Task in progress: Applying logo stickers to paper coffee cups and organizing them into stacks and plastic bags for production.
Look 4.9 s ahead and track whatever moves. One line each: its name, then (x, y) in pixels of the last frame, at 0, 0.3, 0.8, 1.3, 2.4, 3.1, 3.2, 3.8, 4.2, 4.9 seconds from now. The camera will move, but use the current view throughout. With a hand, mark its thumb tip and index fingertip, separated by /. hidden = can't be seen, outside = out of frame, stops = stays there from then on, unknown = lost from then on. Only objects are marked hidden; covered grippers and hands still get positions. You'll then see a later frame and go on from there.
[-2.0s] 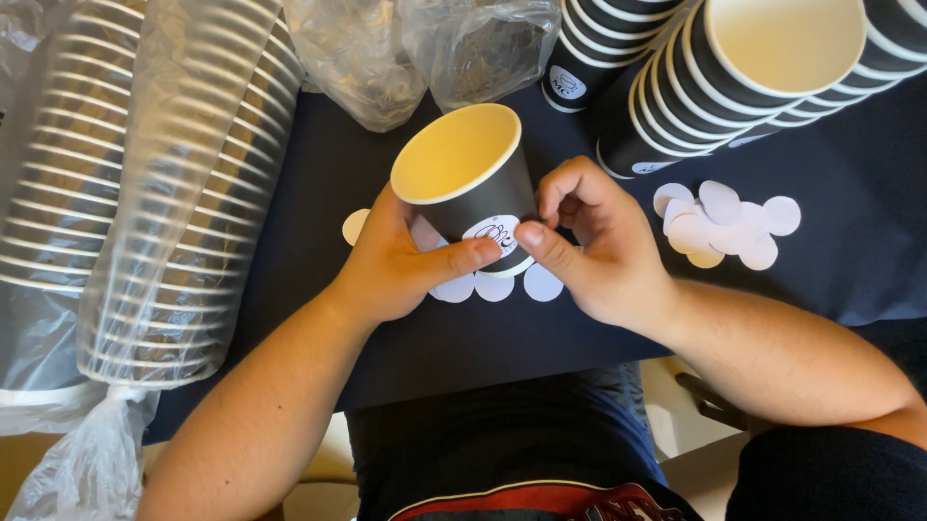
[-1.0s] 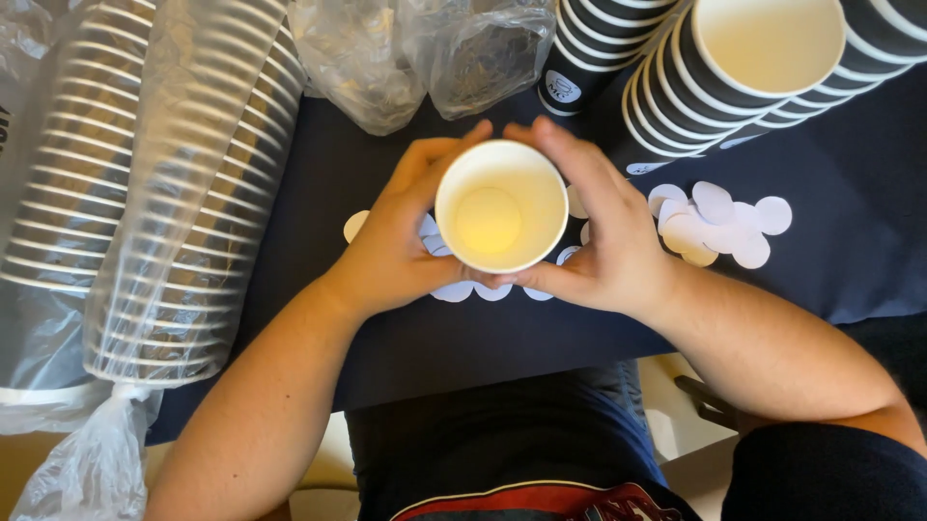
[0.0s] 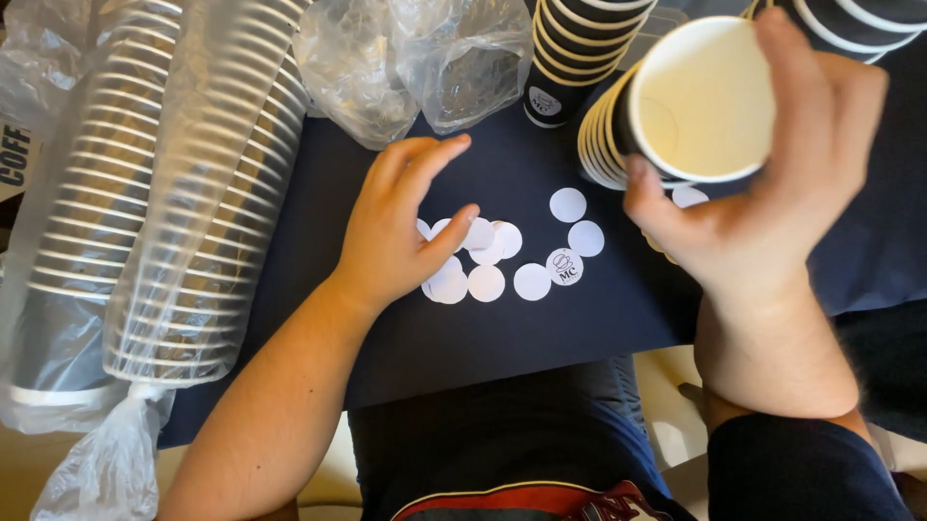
single black paper cup: (700, 104) (674, 95) (695, 75) (702, 73) (715, 71) stops
bunch of white round sticker backings: (471, 258) (475, 255) (457, 224) (428, 214) (490, 261) (466, 253) (465, 256) (472, 277) (464, 278) (459, 273)
left hand: (471, 204)/(463, 141) (476, 293)/(484, 199) (437, 239)/(459, 221) (422, 217)/(436, 195) (485, 300)/(502, 250) (463, 241)/(473, 213) (464, 246)/(473, 212) (469, 282)/(478, 251) (450, 316)/(464, 243) (453, 265)/(441, 265)
right hand: (638, 151)/(775, 19) (588, 155)/(737, 27) (615, 124)/(760, 15) (625, 111)/(747, 10) (541, 267)/(550, 217) (513, 287)/(511, 251) (513, 281)/(514, 253) (511, 306)/(508, 270) (489, 314)/(491, 252) (489, 270)/(488, 270)

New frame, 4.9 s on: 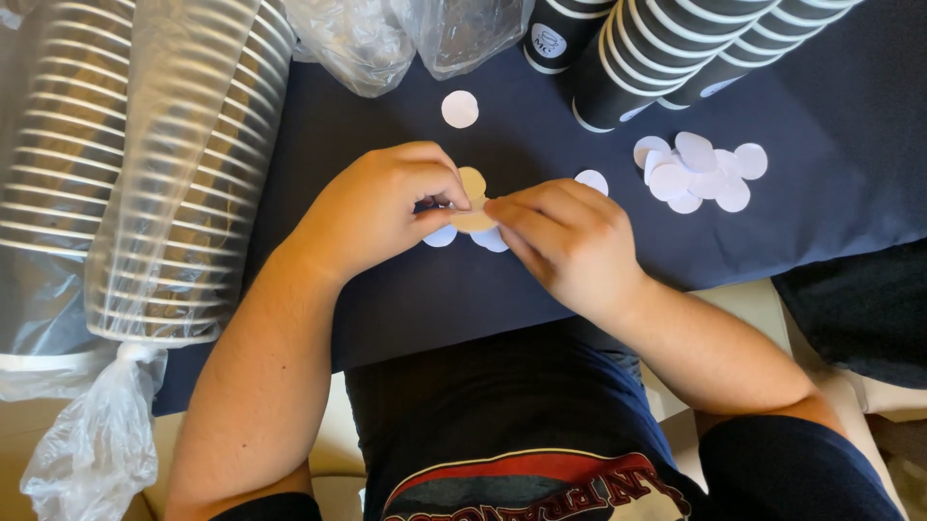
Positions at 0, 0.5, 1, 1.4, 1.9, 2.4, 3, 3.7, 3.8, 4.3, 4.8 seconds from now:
bunch of white round sticker backings: (469, 217) (472, 212) (485, 208) (448, 171) (458, 167) (458, 166) (445, 160) (444, 151) (443, 158) (452, 172) (454, 174)
left hand: (459, 213)/(448, 212) (453, 208)/(459, 188) (460, 212)/(471, 185) (443, 163)/(451, 142) (420, 218)/(423, 145) (412, 199)/(428, 125) (388, 218)/(394, 159) (441, 221)/(432, 119) (435, 220)/(427, 117) (444, 213)/(445, 143) (423, 215)/(425, 123)
right hand: (499, 215)/(497, 216) (506, 211)/(513, 208) (502, 251)/(504, 188) (507, 191)/(496, 178) (563, 171)/(550, 146) (593, 186)/(588, 172) (504, 192)/(475, 160) (460, 178)/(447, 117) (456, 213)/(442, 136) (470, 201)/(460, 153) (481, 177)/(470, 140)

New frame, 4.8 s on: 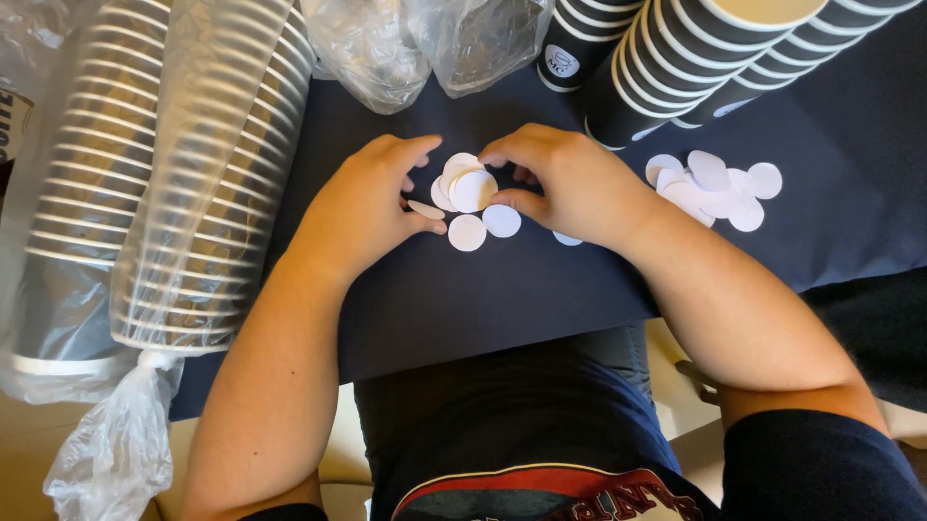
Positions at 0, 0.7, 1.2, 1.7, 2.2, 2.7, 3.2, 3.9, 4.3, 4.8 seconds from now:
bunch of white round sticker backings: (466, 191) (473, 199) (467, 210) (465, 198) (475, 202) (475, 178) (432, 172) (457, 171) (464, 202) (454, 201)
left hand: (435, 230)/(439, 141) (461, 198)/(470, 151) (470, 229)/(476, 170) (468, 214)/(468, 174) (475, 210)/(479, 150) (478, 175)/(469, 115) (434, 165)/(444, 135) (469, 171)/(467, 138) (460, 192)/(445, 102) (472, 188)/(501, 177)
right hand: (493, 194)/(483, 159) (485, 226)/(478, 167) (478, 205)/(477, 199) (471, 208)/(479, 199) (471, 207)/(483, 169) (471, 182)/(463, 138) (466, 212)/(468, 178) (480, 166)/(472, 144) (454, 211)/(448, 168) (450, 215)/(447, 174)

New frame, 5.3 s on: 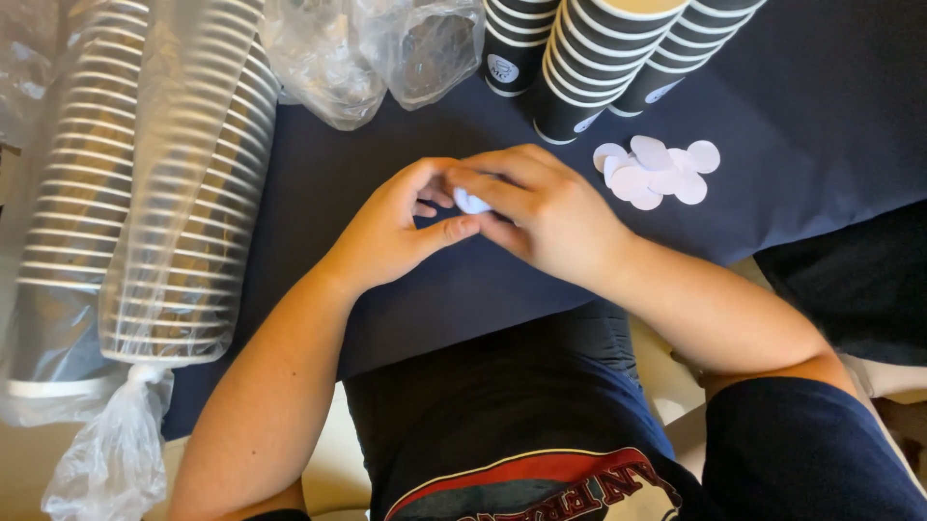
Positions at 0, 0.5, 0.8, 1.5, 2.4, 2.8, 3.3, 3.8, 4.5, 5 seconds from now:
single black paper cup: (634, 12) (634, 12) (634, 12) (634, 12) (660, 208) (638, 279) (511, 321) (476, 336) (448, 332) (468, 320)
short stack of black paper cups: (588, 69) (588, 69) (588, 69) (588, 69) (598, 177) (564, 223) (481, 256) (446, 265) (447, 253) (442, 245)
clear plastic sleeve bag: (374, 51) (374, 51) (374, 51) (374, 51) (374, 51) (391, 28) (401, 136) (387, 163) (426, 152) (407, 137)
bunch of white round sticker backings: (471, 198) (650, 161) (667, 140) (693, 150) stops
left hand: (476, 223)/(465, 169) (463, 213)/(458, 177) (459, 214)/(457, 177) (436, 186)/(435, 154) (420, 107)/(390, 61) (393, 94)/(389, 95) (424, 281)/(434, 278) (424, 360)/(423, 334) (465, 368)/(430, 356) (434, 348)/(433, 338)
right hand: (467, 210)/(455, 182) (612, 186)/(648, 129) (630, 168)/(638, 134) (533, 157)/(548, 114) (597, 233)/(681, 230) (558, 296)/(649, 280) (515, 330)/(539, 308) (462, 365)/(473, 307) (467, 340)/(483, 320) (482, 353)/(470, 341)

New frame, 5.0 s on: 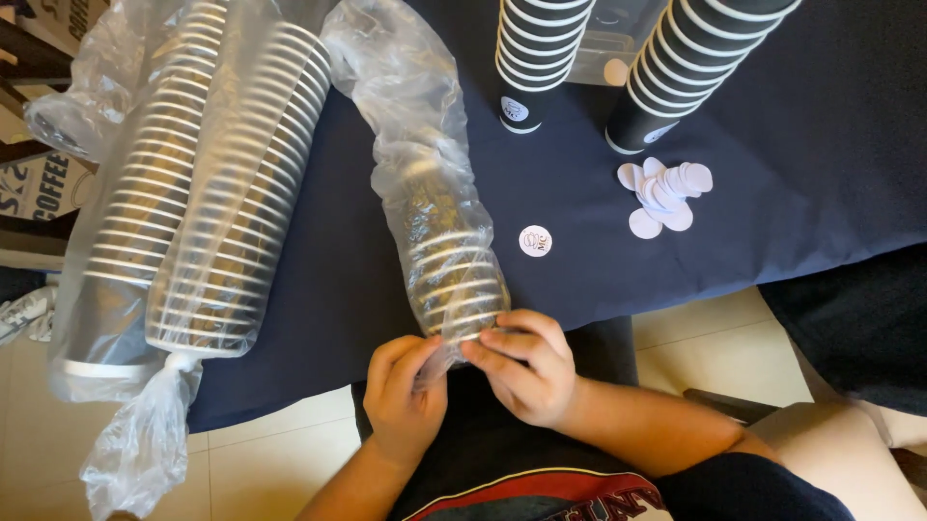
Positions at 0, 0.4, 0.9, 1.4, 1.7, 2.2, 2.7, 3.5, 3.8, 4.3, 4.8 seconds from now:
single black paper cup: (468, 326) (432, 332) (438, 319) (445, 338) (451, 347) (471, 311) (494, 318) (466, 353) (459, 343) (464, 337) (464, 332)
short stack of black paper cups: (449, 258) (437, 259) (455, 249) (446, 260) (438, 271) (428, 251) (438, 269) (442, 278) (444, 267) (436, 266) (443, 260)
clear plastic sleeve bag: (420, 159) (419, 169) (438, 191) (420, 210) (414, 224) (417, 226) (438, 276) (435, 308) (438, 308) (439, 314) (450, 311)
left hand: (436, 352)/(436, 342) (451, 372)/(453, 350) (425, 390)/(452, 389) (415, 333)/(413, 312) (439, 348)/(421, 318) (451, 343)/(448, 334) (479, 384)/(467, 384) (440, 368)/(414, 371) (449, 358)/(400, 376) (423, 362)/(425, 355) (459, 379)/(439, 379)
right hand: (480, 357)/(469, 346) (468, 367)/(458, 371) (472, 351)/(492, 334) (485, 335)/(477, 320) (479, 350)/(481, 346) (484, 354)/(495, 367) (480, 393)/(515, 391) (497, 369)/(488, 314) (491, 354)/(512, 344) (490, 340)/(487, 302) (496, 330)/(519, 336)

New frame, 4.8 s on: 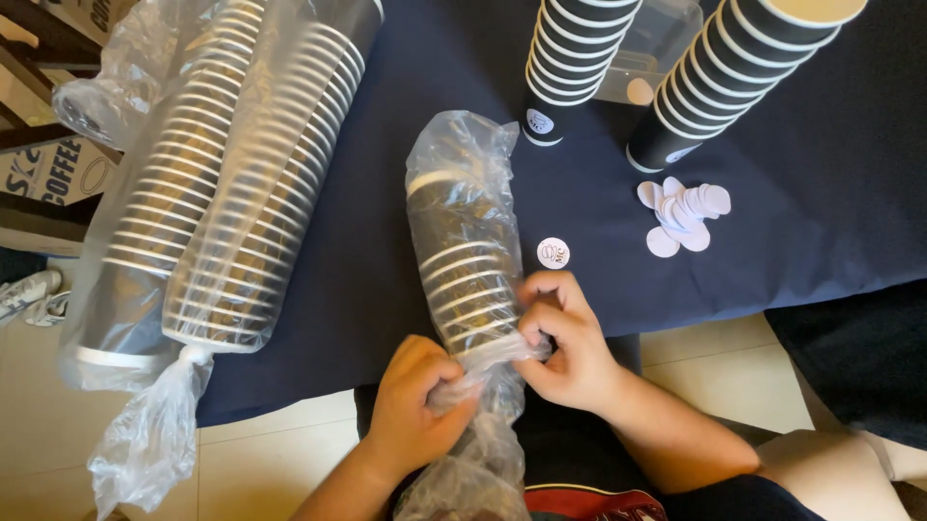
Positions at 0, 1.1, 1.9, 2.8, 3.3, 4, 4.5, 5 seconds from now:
single black paper cup: (482, 340) (459, 292) (440, 221) (454, 203) (436, 186) (449, 177) (465, 173) (465, 173)
short stack of black paper cups: (463, 266) (442, 232) (429, 161) (443, 144) (435, 128) (428, 123) stops
tall stack of black paper cups: (571, 55) (571, 55) (571, 55) (571, 55) (571, 55) (571, 55) (571, 55) (581, 82)
clear plastic sleeve bag: (471, 318) (454, 312) (434, 288) (470, 273) (442, 262) (449, 265) (471, 267) (471, 258)
left hand: (473, 387)/(453, 386) (457, 343)/(449, 328) (425, 221)/(440, 216) (451, 210)/(431, 179) (418, 191)/(381, 179) (416, 186)/(406, 185) (417, 321)/(419, 283) (440, 351)/(447, 349)
right hand: (514, 340)/(537, 348) (506, 358)/(473, 328) (544, 216)/(552, 186) (477, 214)/(510, 212) (468, 201)/(488, 186) (475, 166)/(480, 164) (517, 103)/(637, 35) (530, 119)/(623, 45)

